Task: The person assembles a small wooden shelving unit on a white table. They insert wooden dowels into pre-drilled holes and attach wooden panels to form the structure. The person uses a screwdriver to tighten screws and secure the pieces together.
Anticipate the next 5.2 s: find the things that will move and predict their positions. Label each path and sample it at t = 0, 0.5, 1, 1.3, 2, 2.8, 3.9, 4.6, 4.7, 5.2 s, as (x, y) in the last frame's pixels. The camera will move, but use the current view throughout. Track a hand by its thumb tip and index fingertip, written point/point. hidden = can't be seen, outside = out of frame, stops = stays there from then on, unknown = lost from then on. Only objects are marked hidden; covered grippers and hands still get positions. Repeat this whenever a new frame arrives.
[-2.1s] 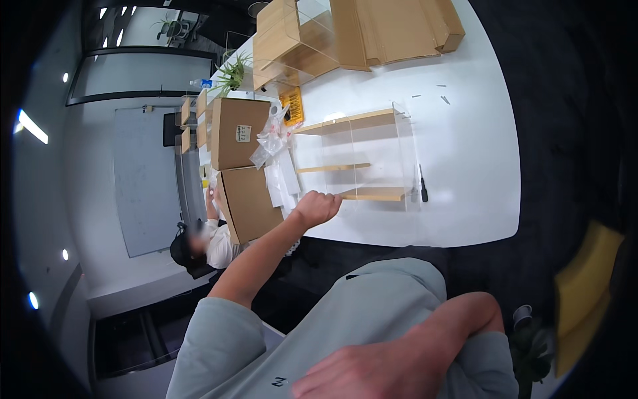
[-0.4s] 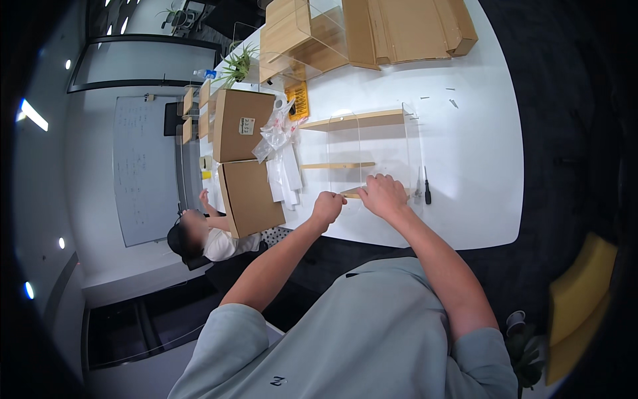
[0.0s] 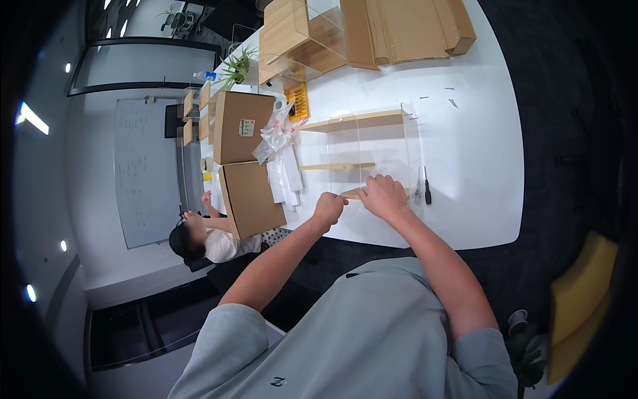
left hand: (340, 199)/(346, 204) (340, 203)/(338, 205) (335, 201)/(332, 200) (334, 199)/(334, 204) (340, 200)/(346, 204) (334, 202)/(331, 203) (340, 197)/(344, 207) stops

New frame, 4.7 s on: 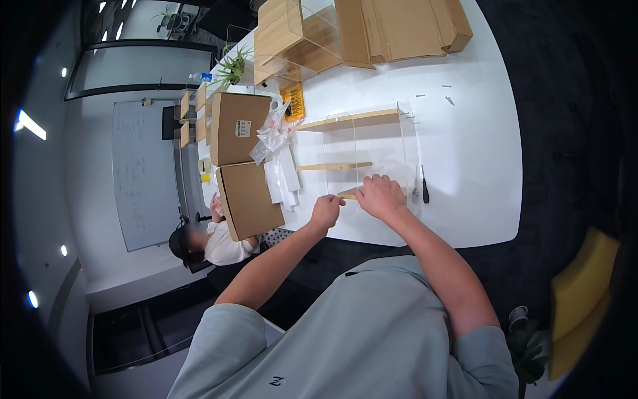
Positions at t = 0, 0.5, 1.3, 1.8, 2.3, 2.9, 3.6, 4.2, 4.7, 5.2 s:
left hand: (338, 198)/(344, 206) (336, 201)/(344, 203) (331, 199)/(328, 199) (337, 196)/(339, 204) (338, 200)/(343, 204) (338, 199)/(341, 202) (333, 198)/(328, 200) (336, 198)/(340, 207) stops

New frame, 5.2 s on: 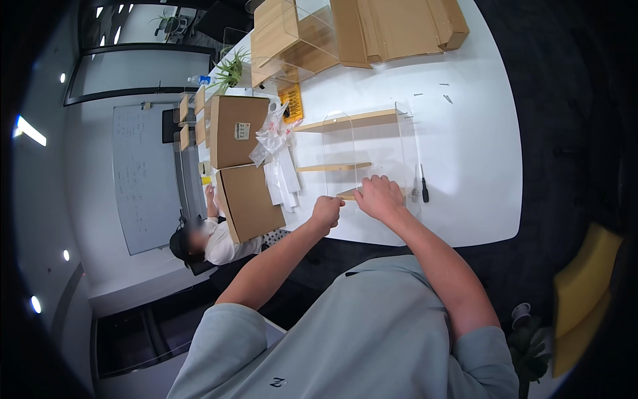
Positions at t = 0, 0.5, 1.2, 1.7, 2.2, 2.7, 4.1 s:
left hand: (339, 200)/(343, 205) (337, 199)/(341, 203) (337, 198)/(338, 205) (331, 201)/(328, 202) (332, 197)/(333, 203) (337, 199)/(341, 204) (331, 198)/(326, 198)

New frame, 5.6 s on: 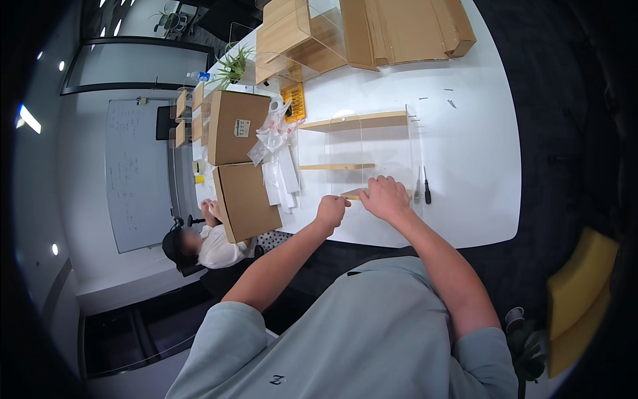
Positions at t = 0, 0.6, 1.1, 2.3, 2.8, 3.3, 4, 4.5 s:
wooden shelf unit with clear acrylic sides: (365, 161) (367, 160) (370, 160) (358, 160) (354, 163) (360, 159) (309, 169) (299, 180)
small metal hex key: hidden hidden hidden (402, 198) (449, 201) (454, 181) (446, 184) (440, 180)
left hand: (342, 198)/(347, 206) (341, 202)/(344, 201) (337, 201)/(339, 209) (406, 194)/(416, 197) (420, 176)/(405, 163) (420, 167)/(416, 165) (290, 170)/(301, 165) (288, 187)/(299, 180)
right hand: (363, 193)/(375, 192) (361, 194)/(372, 193) (359, 196)/(369, 194) (404, 211)/(409, 201) (448, 204)/(451, 205) (454, 187)/(457, 188) (452, 190)/(456, 187) (449, 180)/(456, 175)

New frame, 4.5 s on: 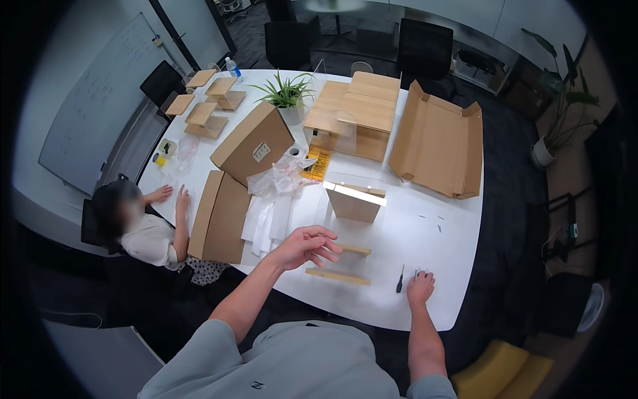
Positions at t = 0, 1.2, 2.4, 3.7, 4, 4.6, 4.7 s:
wooden shelf unit with clear acrylic sides: (346, 237) (342, 236) (334, 239) (325, 233) stops
black-handled screwdriver: (400, 280) (401, 192) (372, 181) (371, 186) (377, 186) (377, 184) (373, 186)
left hand: (323, 238)/(335, 236) (362, 189)/(364, 176) (371, 196)/(375, 186) stops
right hand: (411, 278)/(417, 276) (416, 197)/(416, 192) (398, 185)/(399, 184) (404, 192)/(398, 192) stops

